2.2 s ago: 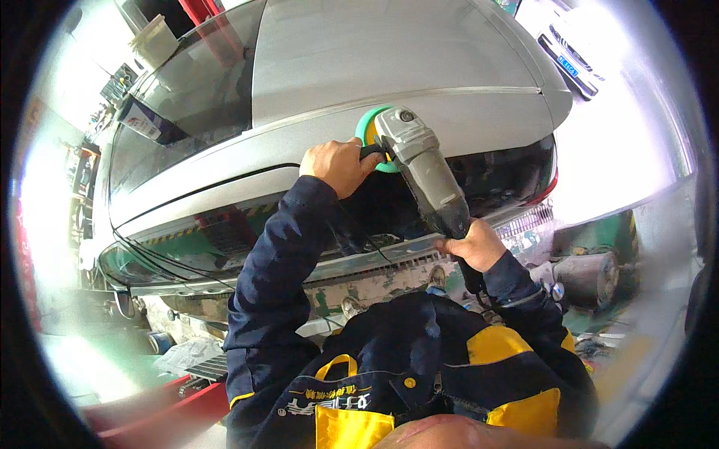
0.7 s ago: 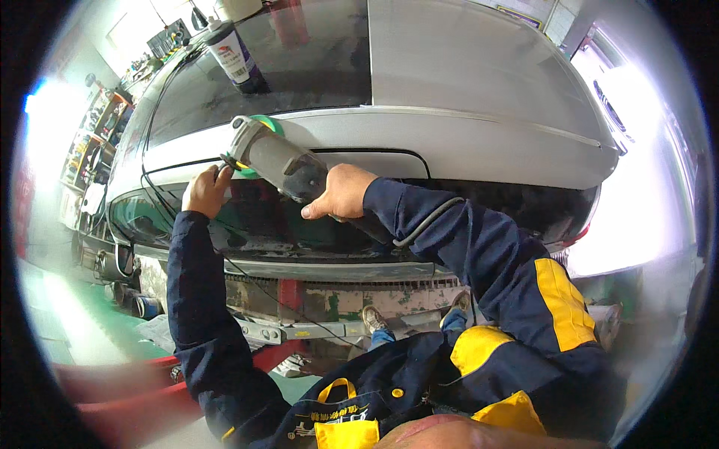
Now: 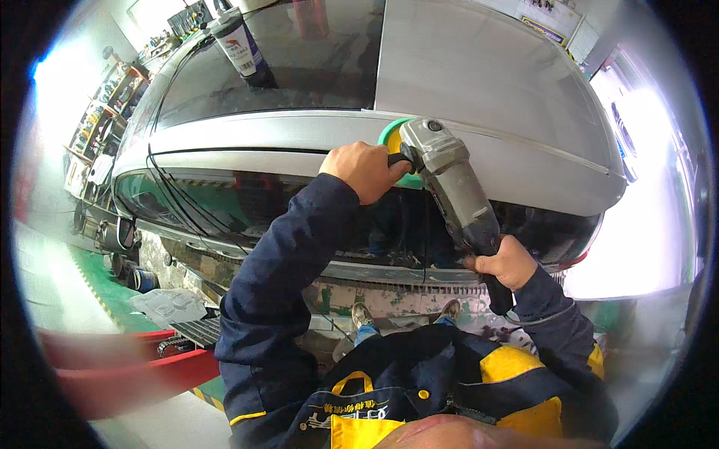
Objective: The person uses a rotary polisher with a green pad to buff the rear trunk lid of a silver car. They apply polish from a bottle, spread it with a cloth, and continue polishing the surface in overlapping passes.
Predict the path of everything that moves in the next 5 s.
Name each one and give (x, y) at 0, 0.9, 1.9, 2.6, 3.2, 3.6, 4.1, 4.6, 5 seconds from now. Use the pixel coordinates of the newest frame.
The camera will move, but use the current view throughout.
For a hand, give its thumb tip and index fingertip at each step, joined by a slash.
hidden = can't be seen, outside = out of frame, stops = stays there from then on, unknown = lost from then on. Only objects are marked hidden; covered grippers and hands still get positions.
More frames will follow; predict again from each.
grey rotary polisher with green pad: (447, 182) (420, 196) (399, 207) (306, 201) (421, 200) (434, 241) (443, 244) (439, 254) (445, 273)
left hand: (403, 165)/(371, 172) (383, 209)/(357, 207) (362, 224)/(345, 216) (279, 221)/(268, 216) (395, 229)/(377, 231) (419, 268)/(407, 266) (422, 271)/(411, 270) (422, 280)/(415, 273) (434, 293)/(428, 287)
right hand: (466, 263)/(465, 252) (445, 275)/(452, 254) (430, 265)/(437, 246) (365, 247)/(377, 228) (478, 243)/(479, 221) (496, 259)/(495, 238) (502, 266)/(503, 250) (494, 272)/(497, 256) (492, 280)/(493, 266)

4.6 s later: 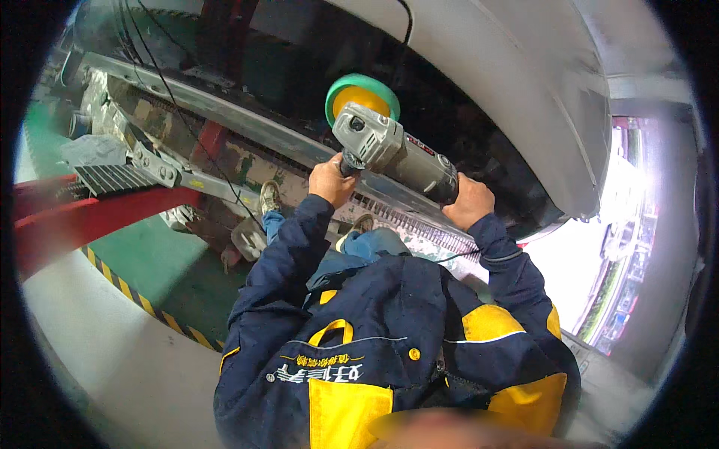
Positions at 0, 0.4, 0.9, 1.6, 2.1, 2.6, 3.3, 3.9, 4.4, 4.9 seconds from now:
grey rotary polisher with green pad: (388, 148) (382, 178) (381, 184) (377, 185) (382, 176) (381, 190) (380, 157) (376, 166) (373, 187) (393, 139)
left hand: (355, 171)/(350, 159) (361, 196)/(356, 186) (363, 203)/(361, 193) (358, 204)/(353, 194) (353, 196)/(347, 185) (365, 207)/(361, 199) (347, 176)/(337, 165) (350, 180)/(345, 168) (358, 202)/(357, 195) (351, 164)/(343, 150)
right hand: (445, 200)/(455, 184) (432, 211)/(440, 197) (428, 209)/(433, 194) (423, 219)/(432, 203) (426, 218)/(433, 200) (427, 215)/(433, 202) (431, 213)/(443, 196) (429, 206)/(440, 188) (422, 213)/(429, 198) (445, 201)/(453, 181)

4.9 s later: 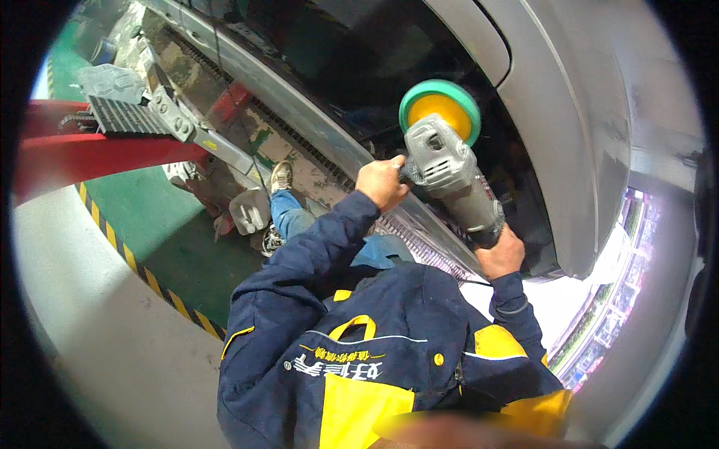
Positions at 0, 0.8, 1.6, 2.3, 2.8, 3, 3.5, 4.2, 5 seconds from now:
grey rotary polisher with green pad: (452, 171) (464, 174) (395, 204) (442, 186) (426, 181) (406, 191) (450, 129) (527, 243) (470, 138)
left hand: (404, 183)/(400, 167) (413, 187)/(411, 170) (371, 215)/(370, 208) (400, 197)/(399, 180) (392, 189)/(389, 174) (379, 203)/(377, 190) (397, 127)/(394, 111) (524, 254)/(527, 231) (453, 140)/(444, 118)
right hand: (482, 243)/(494, 226) (493, 240)/(503, 221) (430, 248)/(441, 234) (472, 243)/(484, 230) (465, 237)/(475, 227) (448, 242)/(459, 231) (457, 215)/(477, 206) (470, 274)/(472, 271) (425, 202)/(440, 199)

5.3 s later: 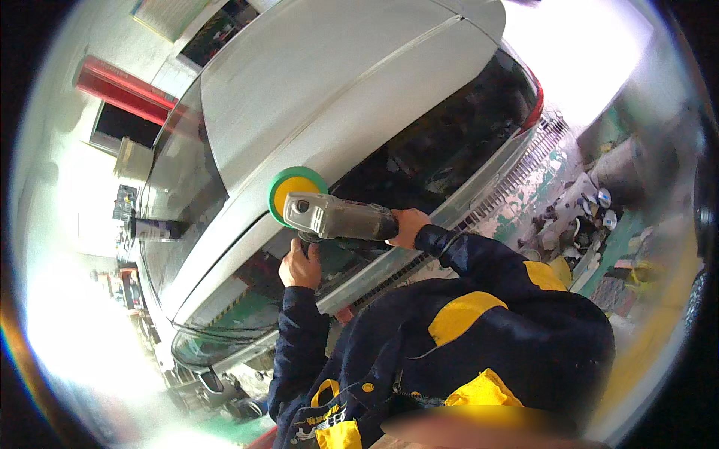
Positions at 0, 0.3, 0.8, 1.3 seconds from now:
grey rotary polisher with green pad: (328, 214) (396, 166) (476, 114) (507, 83)
left hand: (314, 244)/(302, 247) (379, 190)/(362, 191) (472, 119)/(451, 119) (504, 75)/(483, 74)
right hand: (386, 240)/(390, 219) (441, 209)/(446, 194) (497, 174)/(496, 166) (514, 143)/(511, 136)

